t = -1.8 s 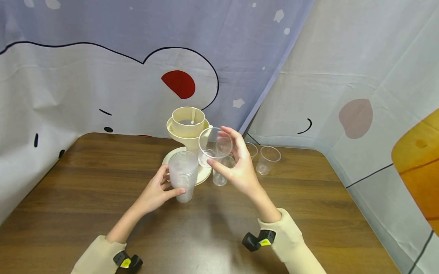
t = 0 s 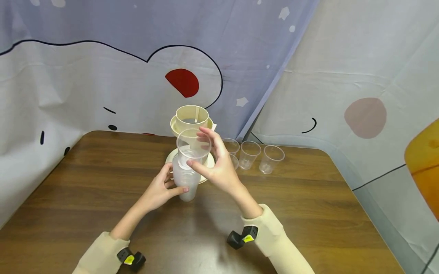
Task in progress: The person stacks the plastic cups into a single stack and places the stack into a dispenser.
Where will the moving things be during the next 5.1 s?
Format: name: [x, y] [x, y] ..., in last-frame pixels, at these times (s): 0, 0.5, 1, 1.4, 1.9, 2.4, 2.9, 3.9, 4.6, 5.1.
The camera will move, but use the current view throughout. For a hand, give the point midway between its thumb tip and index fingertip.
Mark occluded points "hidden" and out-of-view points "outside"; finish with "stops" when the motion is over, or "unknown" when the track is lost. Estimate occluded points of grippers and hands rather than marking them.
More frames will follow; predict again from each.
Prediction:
clear plastic cup: [192, 148] [190, 152] [188, 156] [188, 158] [189, 160] [186, 163] stops
right hand: [194, 145] [192, 147] [190, 149] [190, 151] [191, 153] [189, 157] [188, 157] [190, 159] [195, 158] [202, 157]

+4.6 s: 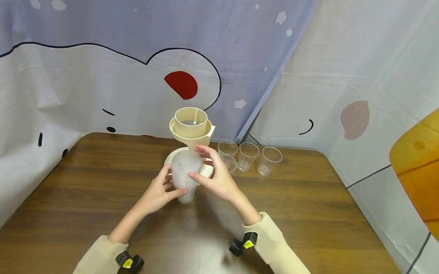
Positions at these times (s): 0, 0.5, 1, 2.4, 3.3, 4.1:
right hand: [194, 160] [201, 158] [219, 153] [231, 156] [228, 161] [225, 164]

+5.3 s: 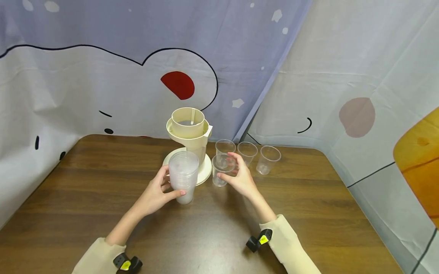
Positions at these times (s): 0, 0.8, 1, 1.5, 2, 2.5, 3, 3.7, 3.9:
clear plastic cup: [222, 170] [223, 166] [223, 166] [222, 164] [223, 162] [223, 157] [220, 152] [216, 144] [213, 143]
right hand: [223, 163] [224, 160] [223, 160] [223, 158] [223, 155] [223, 150] [223, 146] [217, 139] [215, 137]

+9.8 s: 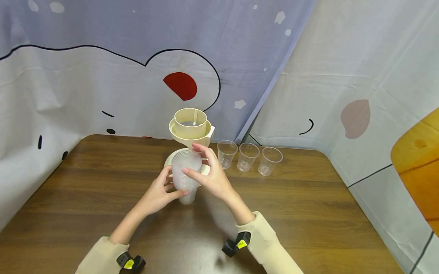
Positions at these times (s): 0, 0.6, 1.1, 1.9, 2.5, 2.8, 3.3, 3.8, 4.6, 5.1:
right hand: [189, 157] [205, 153] [215, 151] [235, 150] [250, 155] [258, 154] [272, 155] [277, 157] [275, 158] [273, 157]

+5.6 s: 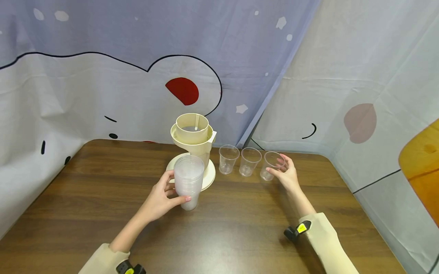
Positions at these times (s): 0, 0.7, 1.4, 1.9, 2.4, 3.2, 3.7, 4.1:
clear plastic cup: [272, 166] [274, 166] [270, 163] [261, 159] [247, 159] [233, 155] [227, 151] [223, 148]
right hand: [273, 161] [275, 160] [272, 155] [262, 152] [248, 150] [235, 147] [229, 143] [224, 139]

